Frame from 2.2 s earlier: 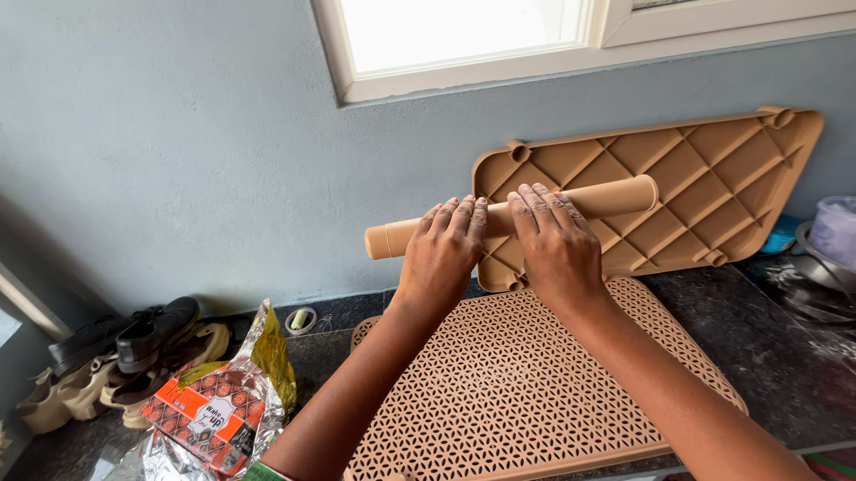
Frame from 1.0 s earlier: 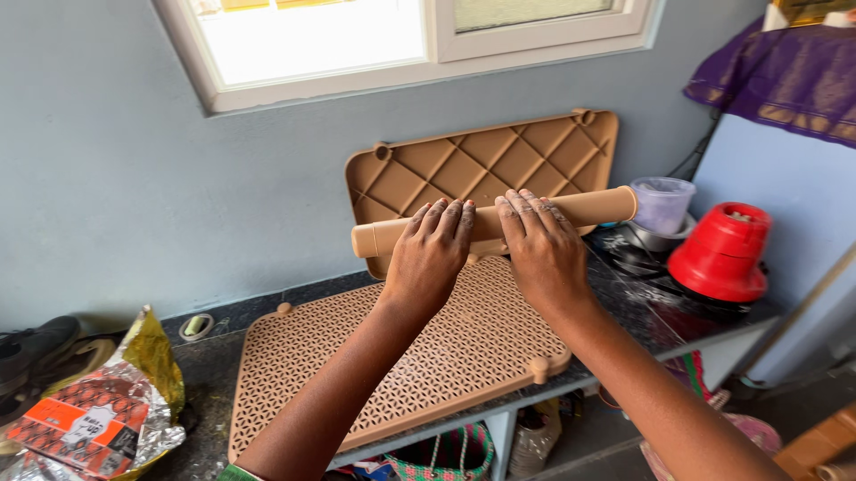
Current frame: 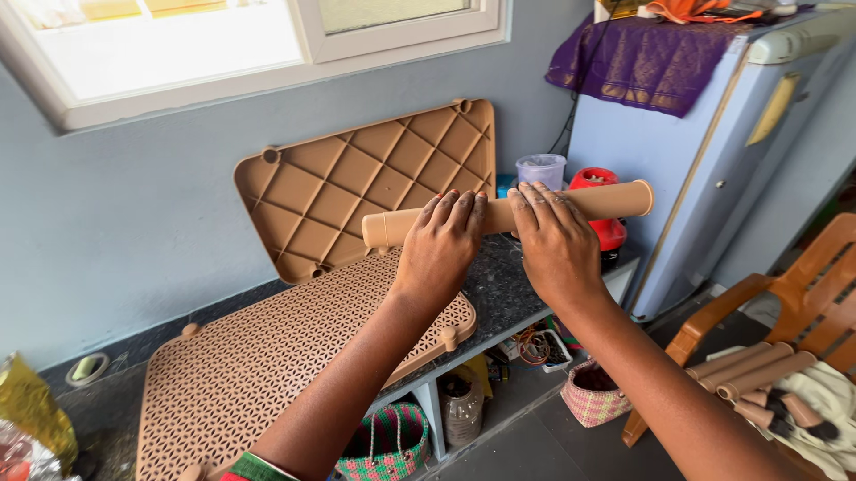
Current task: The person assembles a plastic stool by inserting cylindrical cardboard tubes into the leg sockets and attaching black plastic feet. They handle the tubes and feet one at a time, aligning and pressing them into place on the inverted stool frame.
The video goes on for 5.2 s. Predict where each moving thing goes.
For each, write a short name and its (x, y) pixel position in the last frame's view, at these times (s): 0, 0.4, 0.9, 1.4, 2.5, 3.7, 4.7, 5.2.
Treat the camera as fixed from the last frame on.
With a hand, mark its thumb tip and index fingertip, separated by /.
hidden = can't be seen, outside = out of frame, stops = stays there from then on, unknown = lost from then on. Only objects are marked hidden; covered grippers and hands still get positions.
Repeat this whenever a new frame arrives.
tan cylindrical tube: (506, 215) (534, 210) (546, 196) (583, 189) (761, 215) (829, 175) outside outside
left hand: (462, 234)/(478, 188) (489, 229)/(506, 184) (500, 214)/(524, 172) (536, 207)/(559, 168) (711, 229)/(732, 190) (782, 186)/(804, 154) outside outside
right hand: (521, 223)/(517, 189) (552, 218)/(545, 186) (567, 207)/(559, 174) (604, 200)/(597, 170) (784, 222)/(779, 192) (847, 185)/(845, 156) outside outside

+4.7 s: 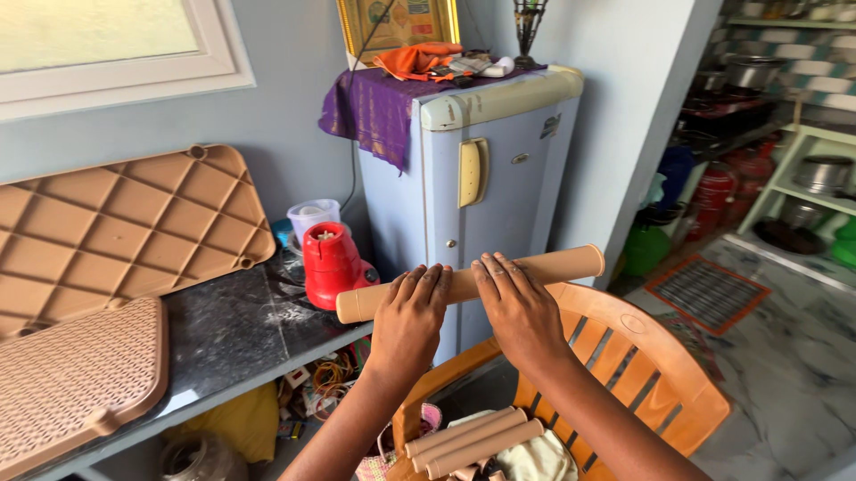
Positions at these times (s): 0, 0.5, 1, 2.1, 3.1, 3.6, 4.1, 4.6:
tan cylindrical tube: (469, 285) (487, 304) (490, 321) (495, 302) (479, 402) (479, 431) (468, 440) (460, 436)
left hand: (433, 305)/(443, 265) (456, 330)/(457, 288) (459, 353)/(458, 308) (477, 336)/(470, 299) (465, 427)/(458, 394) (466, 450)/(459, 422) (443, 453)/(445, 429) (445, 454)/(437, 430)
right hand: (496, 293)/(482, 261) (515, 309)/(497, 276) (516, 323)/(498, 293) (516, 298)/(498, 279) (496, 408)/(480, 389) (494, 433)/(481, 420) (481, 441)/(466, 426) (486, 437)/(463, 421)

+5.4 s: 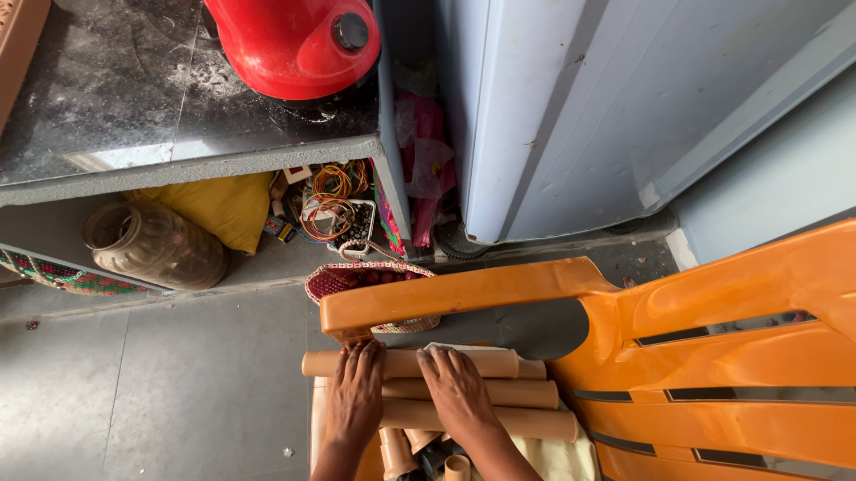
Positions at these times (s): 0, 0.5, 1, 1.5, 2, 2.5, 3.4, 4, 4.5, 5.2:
tan cylindrical tube: (409, 363) (420, 370) (435, 382) (435, 388) (443, 407) (456, 466) (487, 480) stops
black caster wheel with tan socket: (457, 470) (457, 470) (457, 470) (457, 470) (457, 470) (457, 470) (457, 470) outside outside outside
left hand: (371, 379)/(377, 344) (391, 388)/(401, 348) (411, 391)/(414, 360) (421, 401)/(412, 363) (419, 421)/(417, 382) (426, 480)/(432, 438) outside/(410, 470) outside/(418, 474) outside outside
right hand: (448, 381)/(426, 351) (455, 379)/(439, 347) (475, 399)/(457, 361) (457, 400)/(457, 361) (464, 421)/(463, 387) (486, 480)/(485, 441) outside/(471, 480) outside outside outside/(613, 461)

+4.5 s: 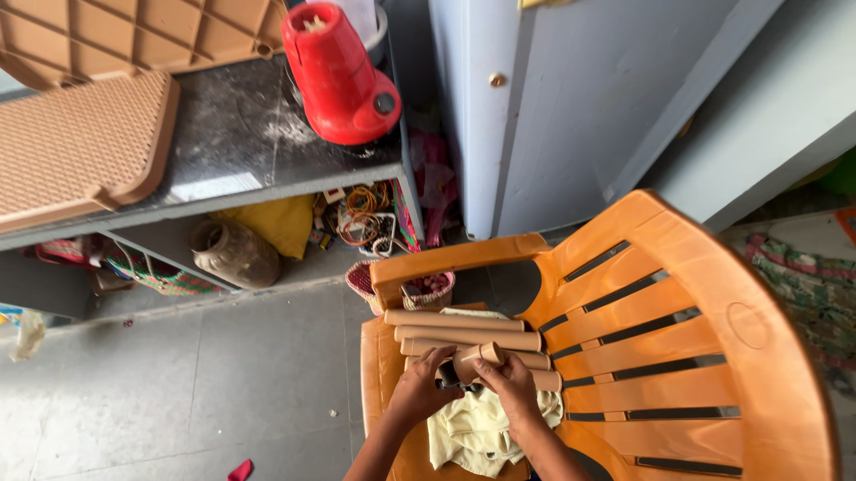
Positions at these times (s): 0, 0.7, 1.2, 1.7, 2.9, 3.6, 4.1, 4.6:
black caster wheel with tan socket: (469, 365) (472, 305) (454, 280) (388, 269) (220, 228) (216, 147) (186, 135) (114, 133)
left hand: (461, 397)/(452, 348) (466, 348)/(456, 314) (454, 340)/(454, 302) (353, 361)/(334, 307) (54, 289)/(83, 251) (69, 162)/(102, 155) (18, 146)/(57, 140) outside
right hand: (478, 359)/(485, 354) (505, 324)/(520, 293) (472, 336)/(480, 279) (396, 335)/(365, 288) (126, 312)/(77, 249) (161, 153)/(157, 144) (111, 126)/(110, 115) outside/(3, 113)

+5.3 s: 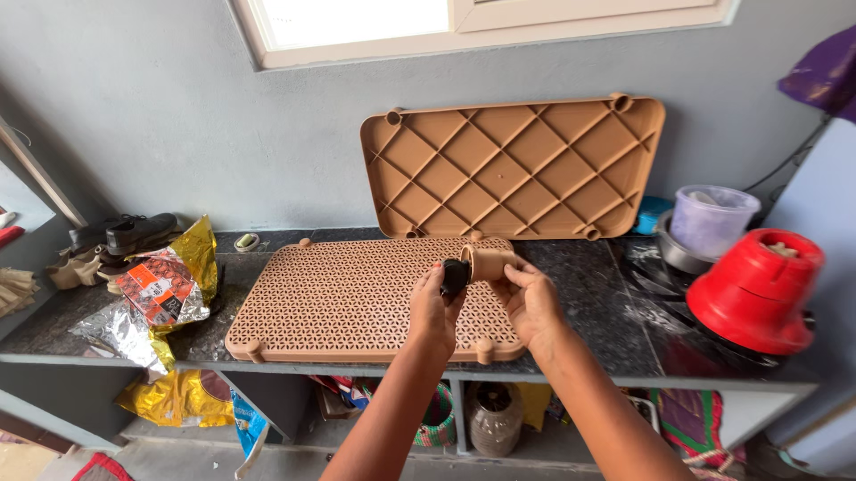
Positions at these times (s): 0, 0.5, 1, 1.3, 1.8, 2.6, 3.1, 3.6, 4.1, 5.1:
black caster wheel with tan socket: (476, 267) (437, 233) (418, 220) (412, 226) (424, 267) (451, 325) (454, 345) (426, 330) (404, 269) (402, 172)
perforated tan plastic shelf: (374, 297) (374, 297) (374, 297) (374, 297) (374, 297) (374, 297) (374, 297) (374, 297) (377, 268) (368, 215)
left hand: (436, 269)/(442, 266) (404, 236)/(410, 233) (387, 220)/(397, 220) (386, 227)/(395, 226) (397, 265)/(405, 265) (425, 324)/(428, 325) (427, 341)/(434, 346) (404, 338)/(411, 342) (379, 283)/(392, 284) (378, 179)/(390, 185)
right hand: (510, 266)/(501, 255) (464, 233)/(458, 221) (432, 230)/(442, 210) (421, 230)/(432, 215) (440, 266)/(444, 257) (483, 333)/(484, 317) (486, 352)/(488, 342) (486, 338)/(488, 337) (470, 303)/(481, 288) (457, 197)/(452, 177)

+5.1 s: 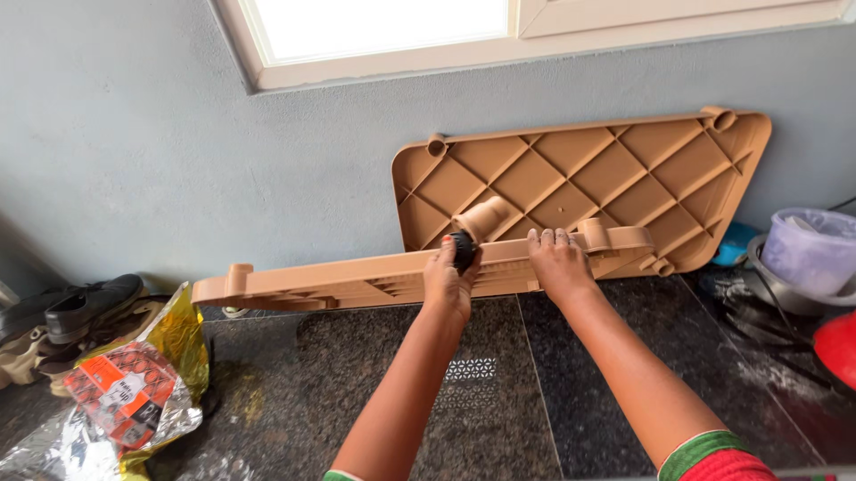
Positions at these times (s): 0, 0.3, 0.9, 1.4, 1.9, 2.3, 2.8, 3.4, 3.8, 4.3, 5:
black caster wheel with tan socket: (475, 226) (452, 199) (438, 167) (437, 153) (454, 163) (482, 155) (497, 155) (556, 167) (552, 183) (544, 181) (536, 171)
perforated tan plastic shelf: (417, 278) (416, 258) (417, 232) (408, 224) (393, 218) (392, 213) (395, 214) (390, 231) stops
left hand: (444, 239)/(455, 243) (424, 210)/(433, 217) (411, 177)/(417, 182) (411, 158)/(417, 163) (434, 168)/(436, 175) (480, 173)/(467, 164) (455, 165)/(460, 155) (464, 163)/(474, 152) (478, 167)/(482, 150) (530, 176)/(543, 145) (529, 176)/(538, 143)
right hand: (546, 255)/(538, 228) (528, 225)/(521, 202) (509, 177)/(505, 165) (501, 162)/(497, 147) (502, 161)/(503, 160) (501, 139)/(499, 154) (498, 142)/(503, 142) (554, 157)/(558, 150) (547, 174)/(566, 169) (532, 185)/(555, 170) (531, 183)/(543, 163)

